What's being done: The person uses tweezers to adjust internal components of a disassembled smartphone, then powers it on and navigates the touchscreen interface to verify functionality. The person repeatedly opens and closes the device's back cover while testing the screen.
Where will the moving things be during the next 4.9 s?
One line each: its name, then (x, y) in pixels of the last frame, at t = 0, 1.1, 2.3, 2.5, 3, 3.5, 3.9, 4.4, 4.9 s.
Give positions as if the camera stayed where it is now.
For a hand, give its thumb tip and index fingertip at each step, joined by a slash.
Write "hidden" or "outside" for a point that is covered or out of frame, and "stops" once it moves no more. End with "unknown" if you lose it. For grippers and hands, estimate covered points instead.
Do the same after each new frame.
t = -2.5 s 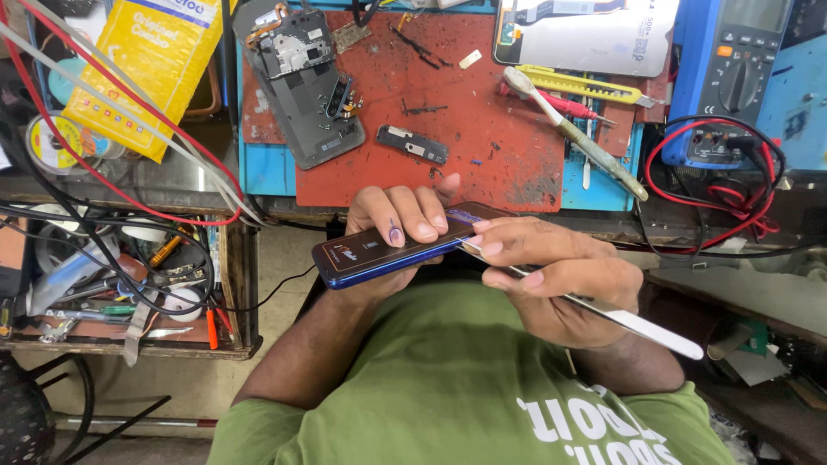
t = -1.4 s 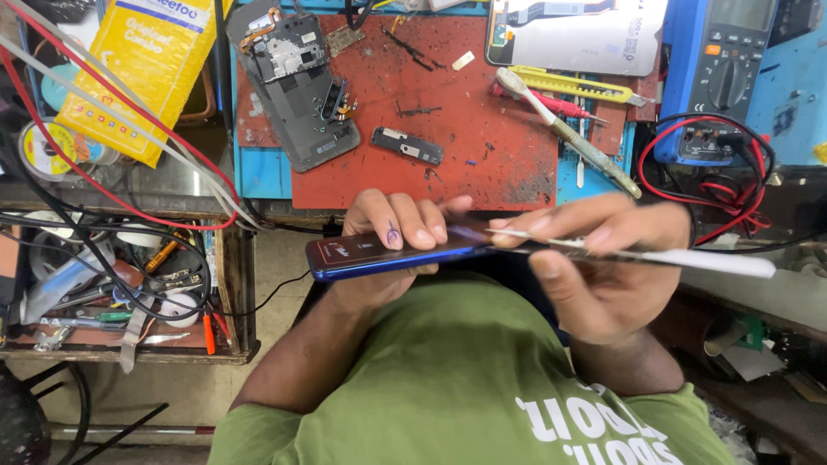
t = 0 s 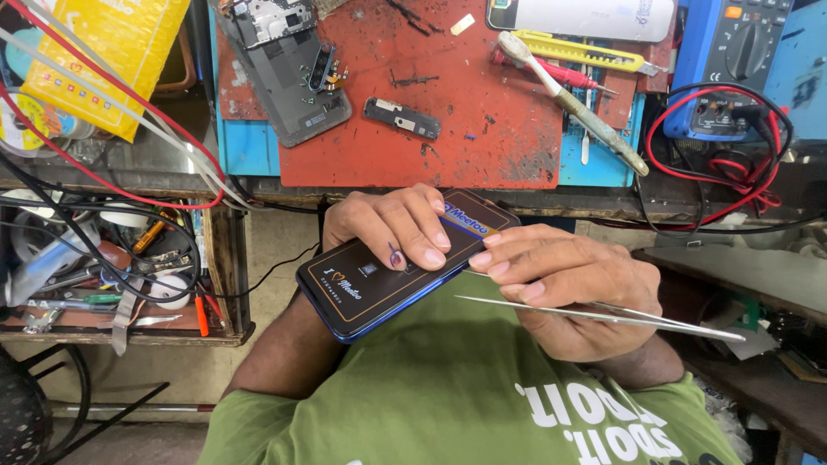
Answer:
blue smartphone: (403, 265) (410, 269) (411, 229) (428, 272) (429, 270) (421, 205) (435, 220) (430, 217) hidden
metal tweezers: (601, 316) (607, 327) (544, 117) stops
white toothbrush: (572, 103) (572, 103) (617, 103) (541, 273) (499, 285) (599, 222) (570, 216) (531, 236) (626, 62)
left hand: (383, 268)/(389, 267) (391, 278)/(393, 272) (411, 244)/(408, 188) (428, 279)/(443, 209) (425, 276)/(448, 192) (448, 226)/(399, 148) (451, 231)/(421, 159) (441, 234)/(419, 151) (367, 409)/(377, 309)
right hand: (511, 293)/(532, 286) (517, 300)/(541, 295) (599, 121)/(612, 91) (523, 279)/(514, 260) (488, 303)/(465, 304) (589, 229)/(564, 217) (548, 226)/(518, 228) (510, 261)/(487, 272) (610, 99)/(597, 82)

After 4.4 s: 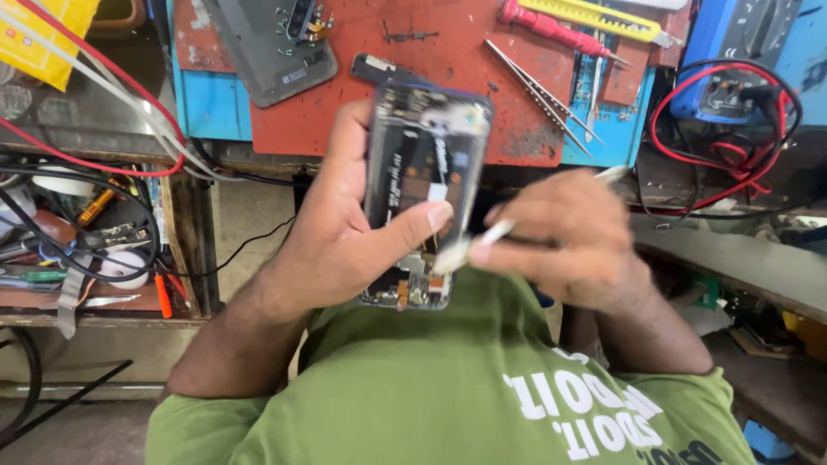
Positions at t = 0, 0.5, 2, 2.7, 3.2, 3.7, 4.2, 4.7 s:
blue smartphone: (423, 194) hidden (390, 172) (392, 173) (396, 157) (397, 153) (396, 155) (410, 133)
white toothbrush: (530, 217) (641, 32) stops
left hand: (434, 212)/(412, 117) (363, 420)/(375, 302) (419, 195)/(313, 108) (425, 198)/(329, 110) (426, 184)/(338, 84) (432, 184)/(347, 91) (432, 185)/(349, 86) (262, 206)/(343, 67)
right hand: (505, 243)/(481, 254) (622, 67)/(612, 47) (491, 183)/(524, 154) (480, 181)/(500, 161) (470, 190)/(483, 160) (474, 186)/(494, 157) (476, 183)/(487, 162) (503, 173)/(516, 122)

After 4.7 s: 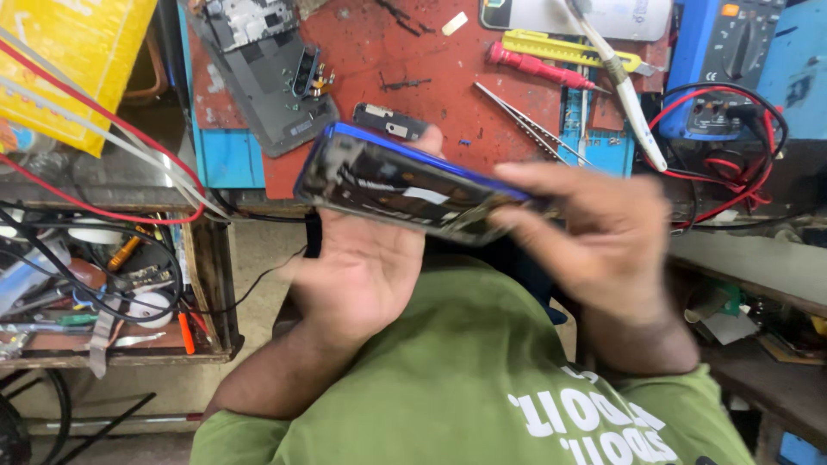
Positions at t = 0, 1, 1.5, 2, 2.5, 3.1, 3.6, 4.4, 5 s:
blue smartphone: (411, 185) (422, 137) (428, 133) (428, 129) (428, 126) (428, 128) stops
left hand: (278, 266)/(347, 130) (432, 134)/(389, 52) (435, 132)/(413, 73) (436, 127)/(413, 61) (437, 124)/(416, 74) (438, 129)/(417, 73) (439, 128)/(423, 64) stops
right hand: (501, 213)/(510, 167) (492, 162)/(505, 129) (490, 152)/(500, 129) (489, 148)/(501, 125) (488, 145)/(500, 129) (489, 149)/(501, 130) stops

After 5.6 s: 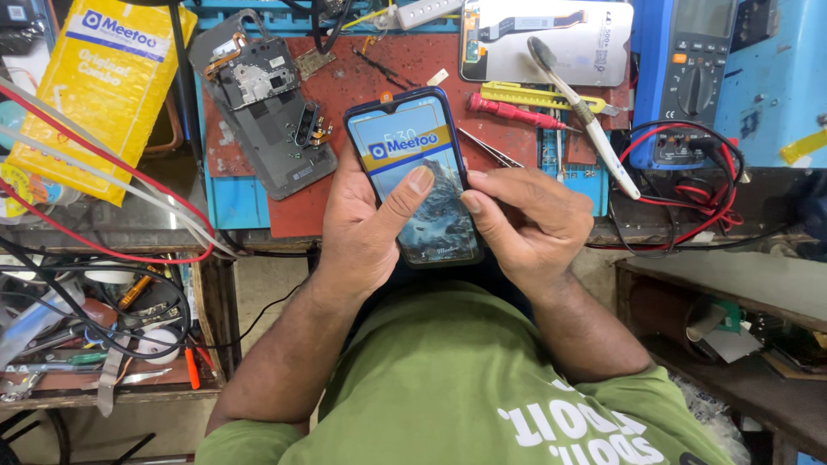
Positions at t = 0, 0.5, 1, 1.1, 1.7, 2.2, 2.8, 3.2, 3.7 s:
left hand: (422, 176)/(405, 122) (422, 177)/(405, 124) (422, 176)/(405, 122) (422, 177)/(406, 123) (419, 176)/(402, 125) (330, 160)/(396, 119) (341, 168)/(436, 148) (351, 168)/(443, 143) (347, 153)/(434, 119)
right hand: (469, 194)/(479, 175) (469, 196)/(478, 174) (468, 197)/(478, 175) (469, 197)/(479, 175) (465, 196)/(474, 177) (485, 234)/(487, 179) (443, 307)/(435, 259) (498, 158)/(506, 123) (531, 402)/(548, 399)

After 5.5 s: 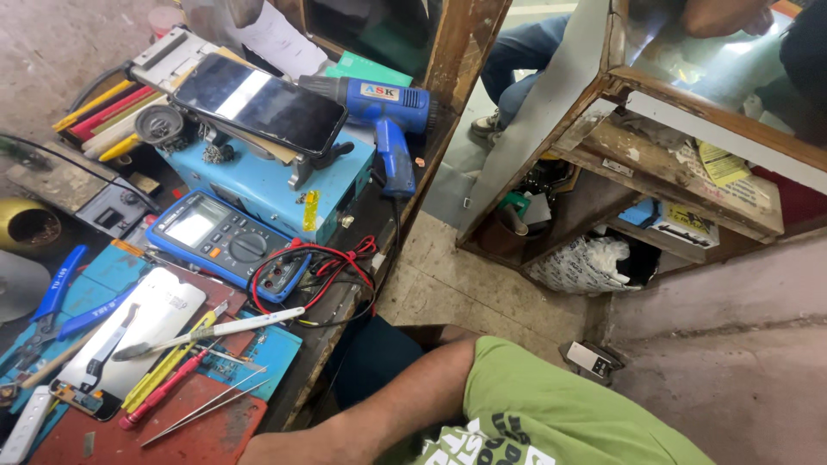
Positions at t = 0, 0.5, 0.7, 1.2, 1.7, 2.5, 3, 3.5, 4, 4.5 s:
blue smartphone: hidden hidden hidden outside (78, 462) outside outside outside outside outside

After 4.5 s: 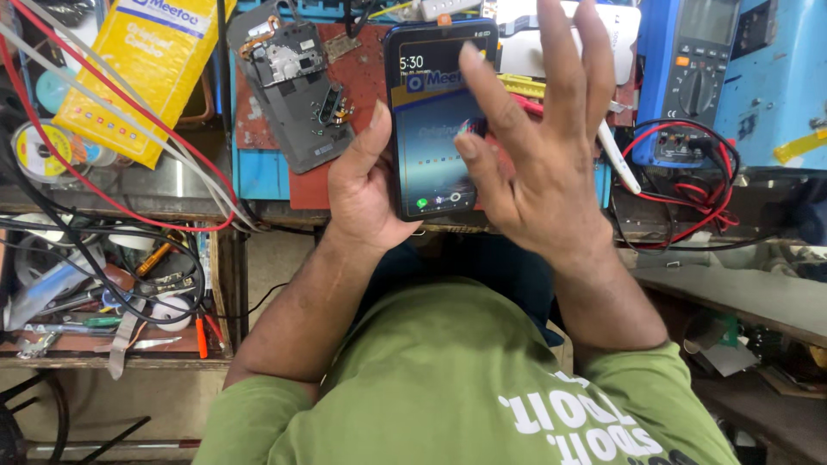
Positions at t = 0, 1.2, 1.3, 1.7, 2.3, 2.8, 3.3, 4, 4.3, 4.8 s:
left hand: (372, 110)/(437, 98) (361, 112)/(449, 86) (361, 111)/(449, 83) (355, 113)/(441, 80) (360, 106)/(453, 93) (362, 106)/(448, 98) (361, 107)/(447, 79) (360, 109)/(448, 83) (359, 109)/(449, 84) (359, 114)/(446, 90)
right hand: (462, 140)/(470, 70) (478, 201)/(454, 177) (468, 202)/(450, 179) (493, 198)/(491, 183) (471, 196)/(466, 155) (449, 230)/(447, 194) (462, 243)/(461, 210) (457, 231)/(462, 219) (428, 249)/(427, 216) (423, 248)/(423, 213)

